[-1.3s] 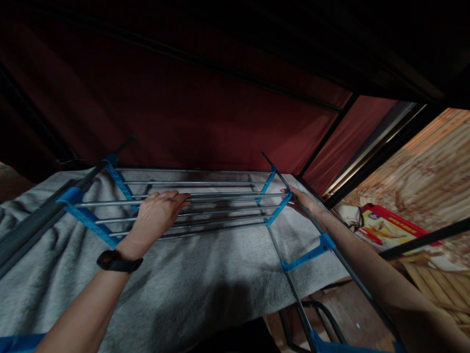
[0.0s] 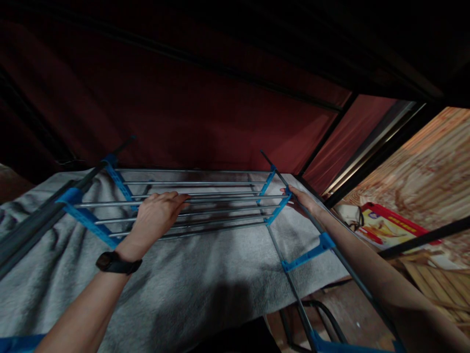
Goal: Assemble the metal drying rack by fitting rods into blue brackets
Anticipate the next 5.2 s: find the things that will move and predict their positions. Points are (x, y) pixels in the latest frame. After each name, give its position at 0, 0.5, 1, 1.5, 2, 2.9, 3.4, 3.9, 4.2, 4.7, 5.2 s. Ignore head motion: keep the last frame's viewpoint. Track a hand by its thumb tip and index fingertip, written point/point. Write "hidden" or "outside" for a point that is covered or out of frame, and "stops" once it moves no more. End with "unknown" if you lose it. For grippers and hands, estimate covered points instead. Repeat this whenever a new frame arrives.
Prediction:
left hand: (187, 204)/(188, 198) (187, 204)/(188, 197) (187, 204)/(188, 197) (187, 204)/(188, 198) (188, 204)/(190, 197) (186, 208)/(182, 208) (185, 208)/(183, 207) (185, 205)/(184, 203) (185, 205)/(183, 203) (163, 217)/(166, 205) (93, 233)/(68, 229)

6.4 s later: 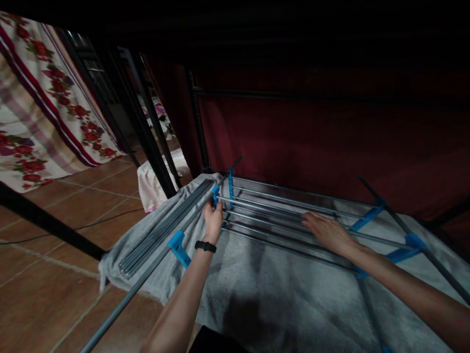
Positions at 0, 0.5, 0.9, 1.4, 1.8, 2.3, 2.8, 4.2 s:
right hand: (304, 222)/(301, 224) (306, 222)/(303, 224) (305, 223)/(302, 224) (306, 222)/(305, 228) (305, 221)/(303, 228) (306, 223)/(302, 222) (307, 223)/(301, 222) (338, 208)/(327, 202)

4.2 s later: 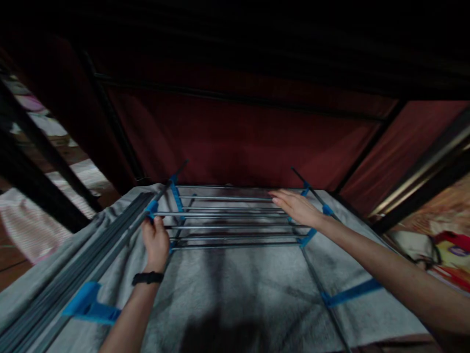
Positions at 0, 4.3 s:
left hand: (162, 216)/(164, 217) (183, 175)/(182, 183)
right hand: (276, 200)/(268, 196) (227, 192)/(227, 189)

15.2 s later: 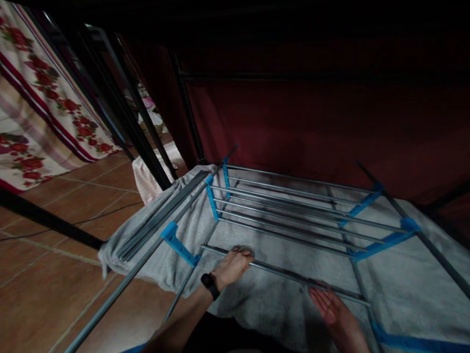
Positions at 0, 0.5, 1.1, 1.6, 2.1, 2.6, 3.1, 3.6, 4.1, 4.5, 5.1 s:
metal rack with blue brackets: (283, 217) (283, 217) (283, 217) (283, 217) (283, 217) (280, 215) (282, 215) (282, 209) (281, 202) stops
left hand: (249, 266)/(253, 268) (248, 265)/(254, 266) (250, 266)/(254, 267) (256, 274)/(253, 266) (236, 236)/(239, 236) (216, 219)/(210, 209) (219, 213)/(219, 211) (222, 208)/(221, 207) (224, 204)/(223, 204) (225, 203)/(224, 202) (234, 222)/(234, 214)

